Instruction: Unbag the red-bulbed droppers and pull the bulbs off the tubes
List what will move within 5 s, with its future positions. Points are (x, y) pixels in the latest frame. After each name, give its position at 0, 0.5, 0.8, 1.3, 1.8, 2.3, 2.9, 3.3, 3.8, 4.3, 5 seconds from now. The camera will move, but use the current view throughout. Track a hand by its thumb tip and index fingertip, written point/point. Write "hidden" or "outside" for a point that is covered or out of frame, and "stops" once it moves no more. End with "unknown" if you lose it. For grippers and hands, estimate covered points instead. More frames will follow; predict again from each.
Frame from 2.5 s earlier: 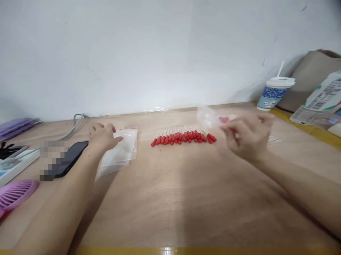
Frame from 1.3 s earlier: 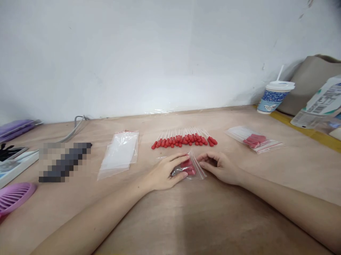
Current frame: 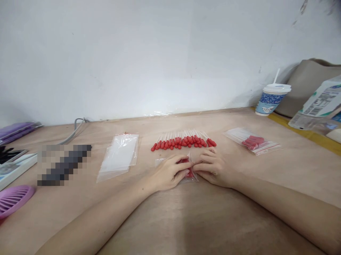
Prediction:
bunch of red-bulbed droppers: hidden hidden hidden hidden hidden hidden (185, 165) (188, 158) (223, 118) (206, 137) hidden
left hand: (189, 171)/(196, 166) (187, 168)/(186, 170) (186, 168)/(187, 170) (179, 163)/(184, 164) (180, 164)/(183, 164) (180, 177)/(183, 159) (182, 171)/(183, 157) (181, 171)/(181, 157) stops
right hand: (197, 170)/(194, 172) (198, 168)/(195, 172) (197, 170)/(195, 173) (199, 170)/(196, 172) (200, 175)/(197, 177) (192, 161)/(187, 163) (188, 175)/(182, 160) (194, 162)/(189, 156) (229, 124)/(228, 115) (208, 141)/(204, 135) (191, 172)/(189, 165)

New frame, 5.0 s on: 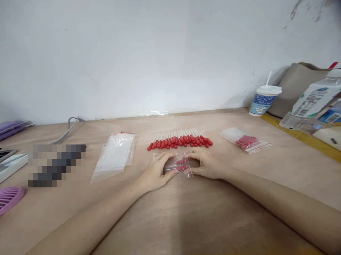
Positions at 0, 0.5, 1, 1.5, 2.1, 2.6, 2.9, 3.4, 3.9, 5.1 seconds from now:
clear zip bag: (175, 165) (176, 165) (176, 166) (176, 167) (175, 168) (175, 168) (175, 169) (173, 169) (115, 153) (113, 157)
clear zip bag: (244, 140) (244, 140) (244, 140) (244, 140) (244, 140) (244, 140) (244, 140) (243, 136) (221, 119) (171, 167)
bunch of red-bulbed droppers: (178, 166) (186, 162) (200, 144) (173, 127) (172, 139) hidden hidden hidden hidden hidden
left hand: (177, 170)/(177, 157) (177, 171)/(178, 158) (181, 191)/(185, 161) (181, 196)/(189, 171) (181, 197)/(189, 171) (178, 177)/(178, 163) (170, 162)/(168, 160) (168, 162)/(162, 166) (118, 143)/(113, 138) (183, 175)/(186, 157)
right hand: (187, 171)/(185, 164) (191, 167)/(188, 160) (205, 142)/(204, 137) (174, 125)/(170, 127) (170, 147)/(167, 142) (190, 173)/(184, 170) (212, 140)/(214, 140) (237, 137)/(236, 136) (222, 128)/(218, 129) (193, 167)/(191, 168)

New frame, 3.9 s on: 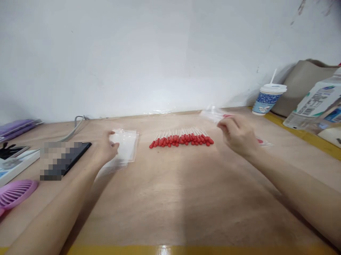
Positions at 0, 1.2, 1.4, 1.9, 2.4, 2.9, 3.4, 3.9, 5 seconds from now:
clear zip bag: (221, 118) (171, 163) (171, 164) (171, 164) (171, 164) (171, 163) (173, 164) (172, 162) (172, 161)
bunch of red-bulbed droppers: hidden hidden hidden hidden hidden hidden hidden (174, 162) (188, 154)
left hand: (121, 141)/(117, 135) (184, 172)/(187, 155) (183, 172)/(188, 156) (184, 172)/(190, 160) (181, 162)/(187, 162) (180, 163)/(180, 163) (175, 161)/(177, 150) (176, 167)/(178, 151) (177, 167)/(177, 154)
right hand: (223, 127)/(218, 128) (193, 164)/(192, 165) (191, 164)/(190, 165) (191, 165)/(191, 166) (190, 164)/(188, 166) (190, 164)/(189, 167) (188, 159)/(187, 163) (180, 168)/(183, 159) (197, 158)/(192, 150)

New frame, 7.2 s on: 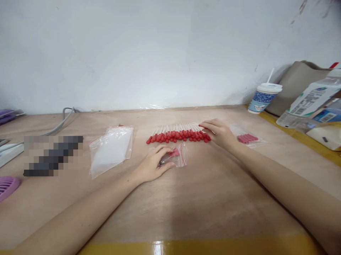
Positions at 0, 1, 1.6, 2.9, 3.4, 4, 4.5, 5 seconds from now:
bunch of red-bulbed droppers: (170, 155) (172, 157) (173, 162) (168, 152) (149, 127) (152, 129) (150, 133) (150, 135)
left hand: (174, 163)/(175, 153) (176, 173)/(177, 151) (174, 167)/(176, 152) (173, 148)/(173, 151) (155, 127)/(153, 127) (161, 129)/(155, 127) (157, 132)/(152, 132) (153, 135)/(150, 135)
right hand: (205, 129)/(198, 126) (182, 159)/(181, 157) (180, 169)/(179, 163) (176, 170)/(164, 167) (180, 171)/(175, 166) stops

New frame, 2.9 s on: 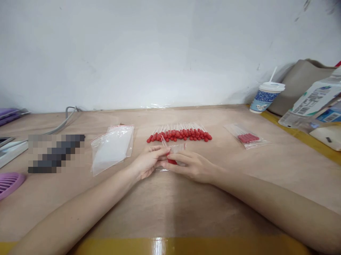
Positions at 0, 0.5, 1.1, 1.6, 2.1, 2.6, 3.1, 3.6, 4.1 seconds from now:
bunch of red-bulbed droppers: (167, 151) (149, 126) (152, 128) (151, 132) (150, 134) (150, 136) (149, 137) (150, 137) hidden
left hand: (173, 146)/(173, 149) (155, 126)/(153, 126) (161, 128)/(156, 127) (158, 131)/(152, 131) (154, 134)/(151, 134) (161, 131)/(154, 134) (158, 134)/(153, 135) (156, 133)/(153, 137) (153, 129)/(149, 131)
right hand: (175, 169)/(164, 165) (180, 170)/(175, 164) (180, 171)/(174, 164) (179, 171)/(174, 164) (179, 171)/(174, 164) (179, 171)/(174, 164) (179, 171)/(174, 164) (179, 171)/(174, 164) (179, 172)/(175, 160)

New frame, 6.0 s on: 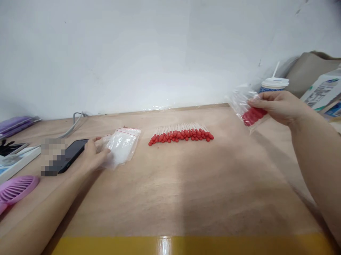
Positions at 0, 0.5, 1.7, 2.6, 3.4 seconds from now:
clear zip bag: (121, 149) (116, 155) stops
clear zip bag: (248, 108) (179, 170) (173, 162) (171, 160) (171, 160)
right hand: (246, 103)/(249, 108) (172, 163)/(171, 160) (191, 162)/(190, 163) (190, 161)/(193, 165) (190, 161)/(190, 163)

